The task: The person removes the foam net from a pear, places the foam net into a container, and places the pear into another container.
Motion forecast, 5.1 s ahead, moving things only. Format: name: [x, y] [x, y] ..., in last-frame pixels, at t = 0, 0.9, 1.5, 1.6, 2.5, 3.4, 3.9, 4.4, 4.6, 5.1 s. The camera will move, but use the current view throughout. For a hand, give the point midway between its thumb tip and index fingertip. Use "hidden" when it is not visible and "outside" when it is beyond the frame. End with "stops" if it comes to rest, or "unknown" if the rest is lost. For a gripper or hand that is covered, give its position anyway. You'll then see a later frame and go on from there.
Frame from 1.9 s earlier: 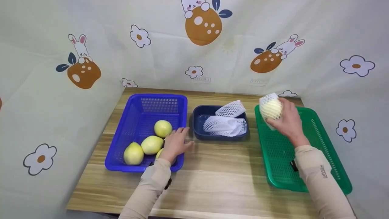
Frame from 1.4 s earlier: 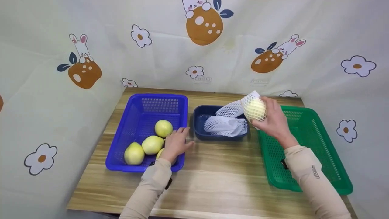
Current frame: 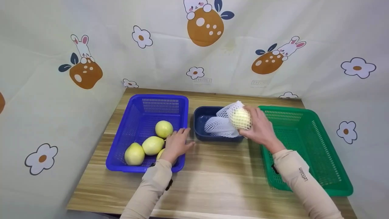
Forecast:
yellow pear: [241, 119] [231, 129] [223, 140] [222, 141] [219, 153] stops
white foam net: [239, 117] [229, 127] [221, 138] [220, 140] [217, 151] stops
left hand: [190, 138] [190, 138] [190, 138] [190, 138] [190, 138] [190, 138] [190, 138] [195, 139] [202, 140] [210, 150]
right hand: [239, 121] [231, 132] [221, 142] [221, 144] [218, 155] stops

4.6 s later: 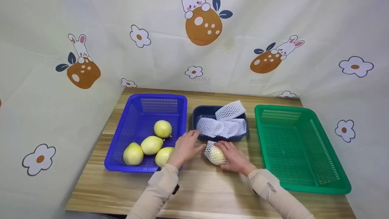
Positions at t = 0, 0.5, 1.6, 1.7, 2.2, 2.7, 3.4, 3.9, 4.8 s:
white foam net: [215, 153] [216, 152] [220, 153] stops
left hand: [201, 140] [209, 149] [212, 152] [212, 152] [209, 151] [213, 153] stops
right hand: [215, 156] [217, 155] [219, 157] [219, 157] [220, 159] [220, 157] [223, 157] [223, 156] [218, 158]

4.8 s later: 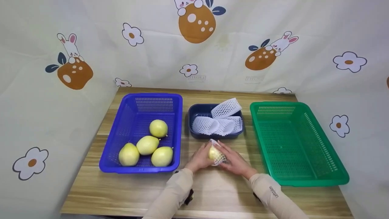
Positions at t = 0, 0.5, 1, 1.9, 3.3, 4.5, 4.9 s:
yellow pear: [215, 153] [215, 153] [214, 153] [214, 153] [167, 122] [164, 131] [166, 133]
white foam net: [218, 153] [220, 153] [221, 155] [227, 147] [245, 111] [234, 93] [225, 95]
left hand: [212, 154] [213, 154] [213, 155] [212, 154] [165, 122] [162, 132] [165, 133]
right hand: [214, 156] [216, 157] [218, 154] [230, 146] [251, 112] [240, 94] [231, 96]

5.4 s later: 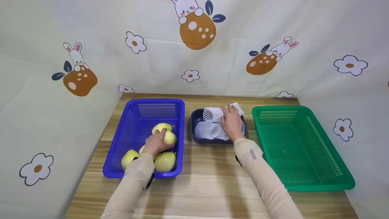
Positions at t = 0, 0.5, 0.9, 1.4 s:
right hand: [220, 112] [214, 123] [214, 126] unknown

